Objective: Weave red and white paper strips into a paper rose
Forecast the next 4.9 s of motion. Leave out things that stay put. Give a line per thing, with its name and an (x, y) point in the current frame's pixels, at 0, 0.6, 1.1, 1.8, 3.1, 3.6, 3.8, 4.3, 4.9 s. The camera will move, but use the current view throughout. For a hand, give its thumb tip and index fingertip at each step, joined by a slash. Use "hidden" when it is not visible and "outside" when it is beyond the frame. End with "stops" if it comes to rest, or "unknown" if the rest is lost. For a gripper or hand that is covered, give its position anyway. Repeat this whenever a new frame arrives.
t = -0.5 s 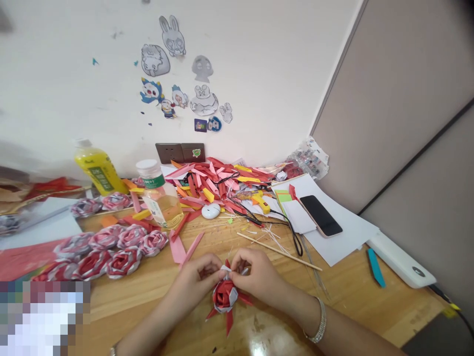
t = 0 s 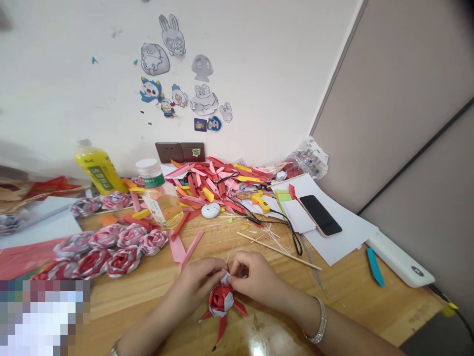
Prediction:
red and white paper rose: (221, 299) (226, 298) (223, 301) (223, 294) (225, 285) (232, 280) (230, 284) (230, 286) (234, 294)
left hand: (224, 274)/(228, 281) (232, 279)/(224, 283) (230, 273)/(222, 278) (226, 264)/(218, 272) (226, 258)/(217, 266) (229, 264)/(228, 264) (231, 266)/(228, 263) (229, 271)/(227, 269) (231, 274)/(225, 283)
right hand: (230, 281)/(232, 280) (228, 282)/(227, 278) (224, 281)/(224, 285) (233, 279)/(215, 291) (237, 269)/(220, 275) (231, 264)/(233, 257) (231, 268)/(232, 260) (229, 271)/(233, 266) (229, 277)/(234, 272)

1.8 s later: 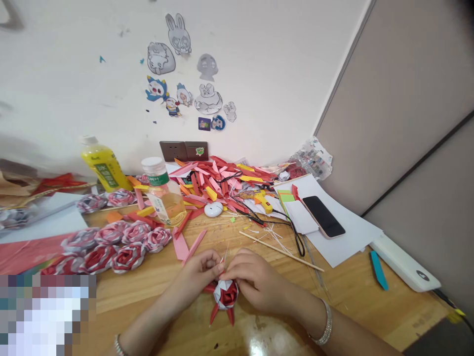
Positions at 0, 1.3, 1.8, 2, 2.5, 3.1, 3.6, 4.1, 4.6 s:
red and white paper rose: (225, 293) (228, 284) (235, 279) (232, 283) (232, 285) (236, 293) (234, 294) stops
left hand: (229, 263)/(221, 271) (229, 257)/(220, 265) (232, 263)/(230, 263) (233, 265)/(231, 262) (232, 270)/(229, 268) (233, 273)/(228, 282) (232, 270)/(227, 283) (230, 272)/(230, 283) (229, 275)/(227, 291)
right hand: (236, 279)/(218, 289) (240, 269)/(222, 274) (233, 263)/(235, 256) (234, 267)/(234, 259) (232, 271)/(235, 265) (231, 276)/(237, 272) (230, 279)/(233, 275) (231, 277)/(235, 275) (232, 277)/(229, 279)

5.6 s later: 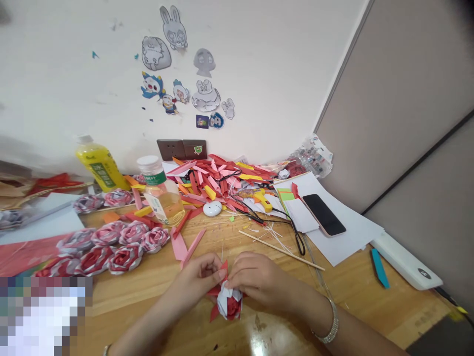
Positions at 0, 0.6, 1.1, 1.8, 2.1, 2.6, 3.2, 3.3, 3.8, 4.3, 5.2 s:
red and white paper rose: (229, 301) (227, 297) (229, 295) (228, 294) (228, 295) (230, 263) (231, 262) (232, 265) (224, 260) (223, 265) (225, 268)
long wooden stick: (281, 250) (281, 250) (281, 250) (281, 250) (281, 250) (281, 250) (279, 247) (272, 245) (272, 250) (268, 254) (270, 254)
left hand: (232, 270)/(221, 279) (232, 268)/(220, 276) (231, 261)/(221, 277) (232, 262)/(222, 278) (230, 262)/(220, 276) (232, 274)/(228, 245) (231, 275)/(230, 250) (232, 276)/(232, 253) (225, 268)/(228, 246) (227, 276)/(230, 252) (232, 276)/(234, 260)
right hand: (232, 287)/(222, 299) (235, 283)/(219, 294) (233, 276)/(218, 290) (235, 275)/(218, 286) (234, 276)/(218, 288) (240, 253)/(229, 249) (258, 235)/(252, 238) (252, 238)/(247, 241) (245, 247)/(234, 244) (236, 253)/(231, 255) (231, 261)/(233, 263)

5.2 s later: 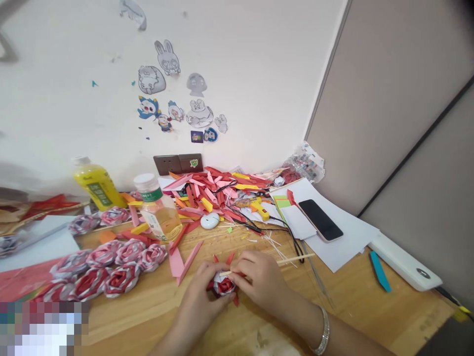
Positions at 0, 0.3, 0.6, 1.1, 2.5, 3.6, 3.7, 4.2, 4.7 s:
red and white paper rose: (224, 283) (225, 283) (227, 286) (226, 288) (227, 287) (225, 279) (223, 277) (234, 278) (236, 290)
long wooden stick: (268, 264) (272, 268) (274, 269) (275, 270) (268, 273) (273, 267) (273, 268) (278, 269) (274, 268)
left hand: (232, 290)/(234, 273) (233, 289)/(235, 271) (234, 292)/(237, 275) (236, 292)/(238, 276) (233, 289)/(237, 272) (233, 285)/(230, 265) (232, 282)/(227, 265) (226, 287)/(234, 264) (233, 297)/(242, 275)
right hand: (231, 274)/(233, 276) (232, 273)/(237, 280) (232, 273)/(232, 277) (234, 282)/(235, 281) (232, 275)/(233, 278) (243, 268)/(235, 258) (243, 270)/(235, 263) (244, 262)/(241, 269) (241, 271)/(234, 262)

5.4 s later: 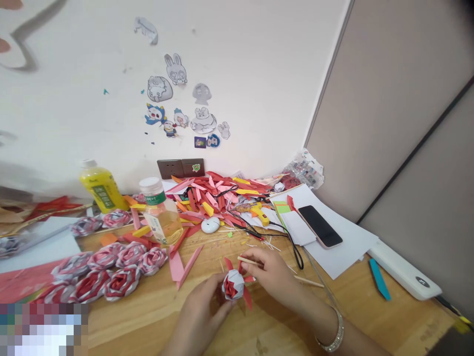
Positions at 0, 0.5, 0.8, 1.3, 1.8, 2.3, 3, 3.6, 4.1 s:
red and white paper rose: (233, 285) (225, 296) (214, 282) (226, 289) (223, 297) (221, 296) (222, 298) (223, 302) (223, 303)
long wooden stick: (280, 272) (275, 285) (266, 284) (267, 282) (268, 283) (260, 287) (265, 278) (263, 281) (261, 280)
left hand: (233, 298)/(236, 282) (236, 306)/(230, 274) (227, 279)/(222, 275) (237, 301)/(231, 297) (239, 308)/(227, 298) (234, 306)/(224, 300) (235, 308)/(226, 303) (234, 308)/(225, 308) (234, 310)/(227, 308)
right hand: (242, 265)/(238, 269) (236, 272)/(232, 277) (231, 285)/(232, 272) (240, 271)/(235, 271) (235, 296)/(225, 290) (233, 298)/(224, 298) (231, 301)/(228, 303) (230, 308)/(231, 311) (226, 314)/(229, 313)

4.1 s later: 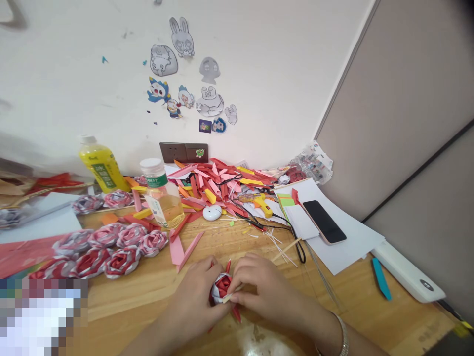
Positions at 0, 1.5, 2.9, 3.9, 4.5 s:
red and white paper rose: (221, 289) (222, 290) (223, 291) (226, 282) (225, 275)
long wooden stick: (261, 270) (261, 274) (264, 275) (271, 265) (278, 266)
left hand: (233, 296)/(225, 294) (234, 293)/(224, 292) (234, 296)/(226, 292) (233, 291)/(228, 281) (230, 283)/(229, 270)
right hand: (225, 301)/(228, 300) (228, 293)/(233, 295) (231, 296)/(234, 301) (243, 285)/(234, 264) (244, 265)/(235, 266)

